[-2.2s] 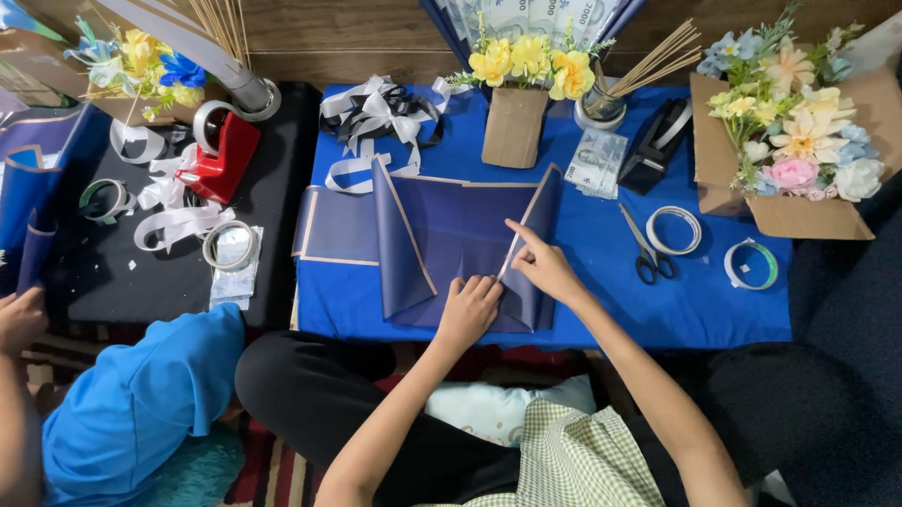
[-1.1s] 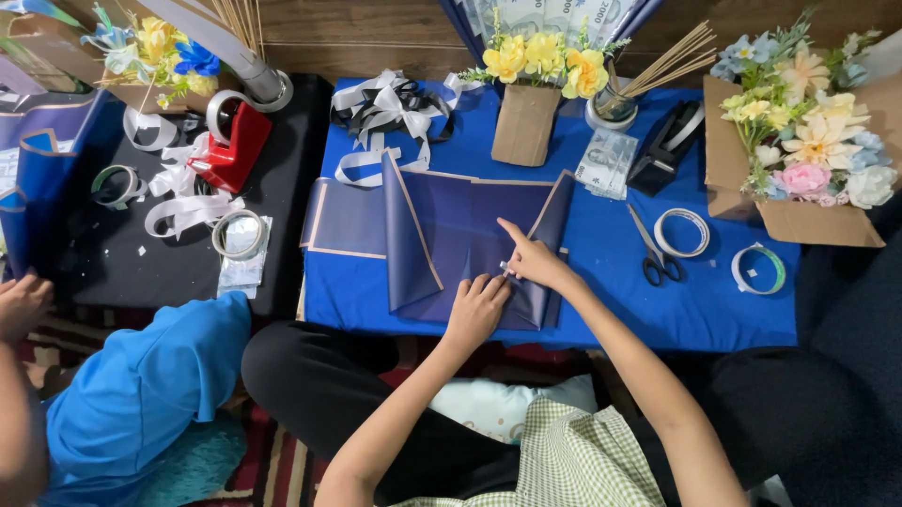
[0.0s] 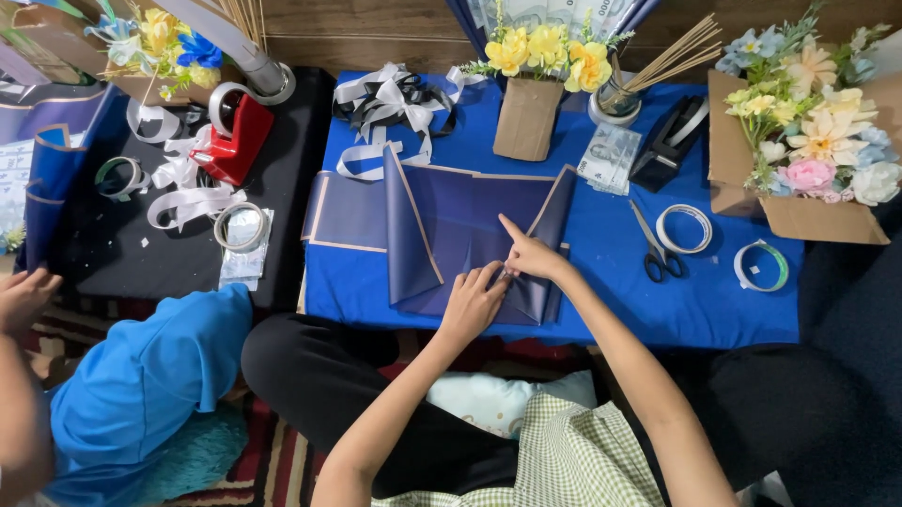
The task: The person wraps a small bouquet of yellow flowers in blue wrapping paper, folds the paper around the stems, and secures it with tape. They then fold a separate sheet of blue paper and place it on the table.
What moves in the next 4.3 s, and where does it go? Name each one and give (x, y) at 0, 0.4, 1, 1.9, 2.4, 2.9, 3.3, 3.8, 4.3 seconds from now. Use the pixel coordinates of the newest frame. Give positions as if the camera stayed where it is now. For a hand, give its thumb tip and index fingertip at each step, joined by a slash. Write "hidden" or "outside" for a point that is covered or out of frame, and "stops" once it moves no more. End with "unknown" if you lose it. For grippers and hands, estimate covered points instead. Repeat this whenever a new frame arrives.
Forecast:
folded navy wrapping paper with gold trim: (533, 242) (534, 240) (533, 241) (531, 242) (529, 243) (529, 245) (526, 244) (535, 244) (564, 228)
folded navy wrapping paper with gold trim: (426, 232) (426, 232) (426, 232) (426, 232) (428, 232) (427, 236) (438, 242) (445, 241) (438, 234)
left hand: (500, 293)/(508, 279) (501, 291)/(507, 279) (501, 293)/(508, 279) (504, 297)/(508, 263) (424, 242)/(415, 219) (417, 253)/(384, 227) (434, 259)/(414, 247) (445, 261)/(418, 239) (444, 255)/(413, 237)
right hand: (507, 268)/(495, 217) (509, 269)/(494, 218) (507, 276)/(495, 222) (571, 257)/(570, 222) (563, 265)/(561, 260) (545, 271)/(552, 273) (544, 272)/(548, 273) (550, 268)/(554, 264) (587, 252)/(595, 247)

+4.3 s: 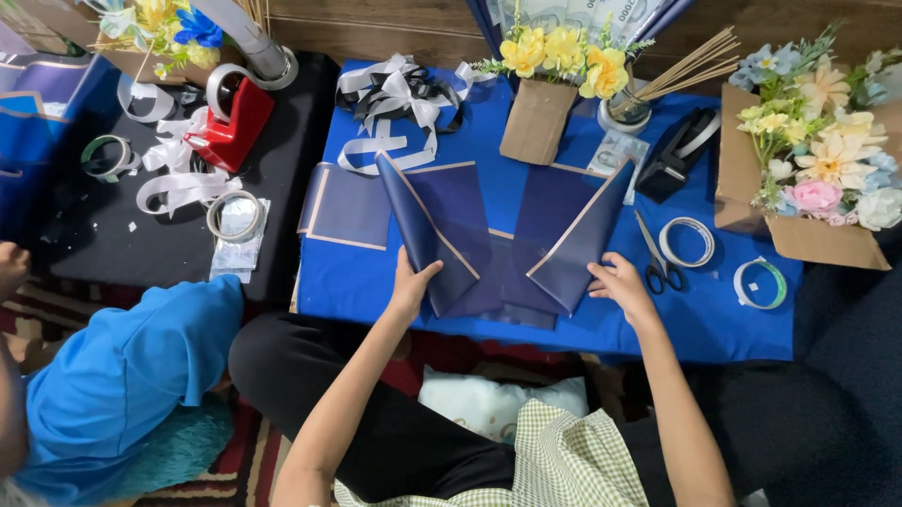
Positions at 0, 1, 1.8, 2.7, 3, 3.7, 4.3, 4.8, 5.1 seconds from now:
folded navy wrapping paper with gold trim: (567, 237) (593, 233) stops
folded navy wrapping paper with gold trim: (437, 235) (440, 229) (450, 221) (449, 235) (440, 236) (433, 244) stops
money bouquet with yellow flowers: (561, 48) (561, 48) (569, 14) (535, 91) (508, 187) (493, 194) stops
left hand: (443, 259)/(412, 238) (444, 246)/(412, 227) (432, 238)/(406, 219) (448, 256)/(418, 229) (458, 264)/(427, 239) stops
right hand: (588, 263)/(595, 257) (628, 253)/(638, 240) (527, 121)/(574, 99) (520, 222)/(540, 198) (506, 276)/(531, 268) (496, 277)/(522, 270) (490, 276)/(518, 270) (510, 277)/(525, 256) (472, 295)/(470, 259)

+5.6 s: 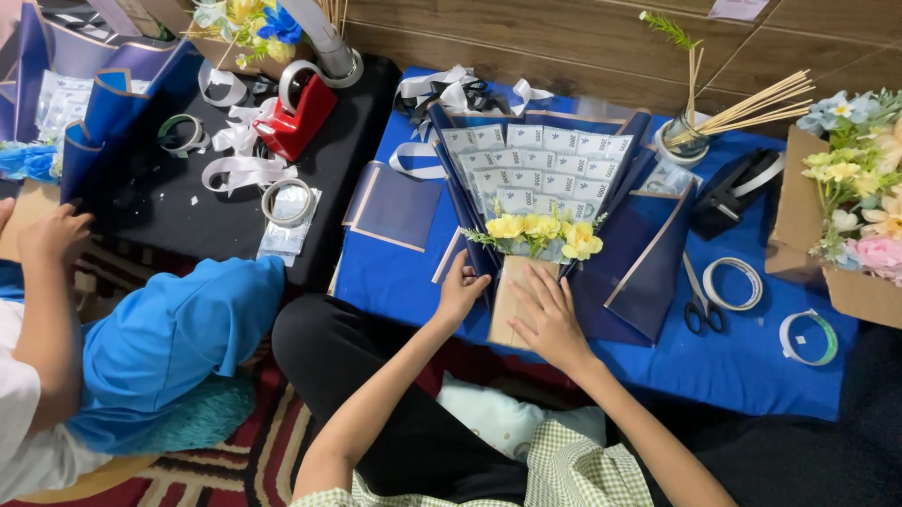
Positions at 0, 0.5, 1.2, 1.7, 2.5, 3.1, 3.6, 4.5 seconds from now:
left hand: (487, 277)/(473, 253) (488, 275)/(471, 254) (487, 274)/(476, 260) (491, 275)/(480, 261) (494, 279)/(485, 264) stops

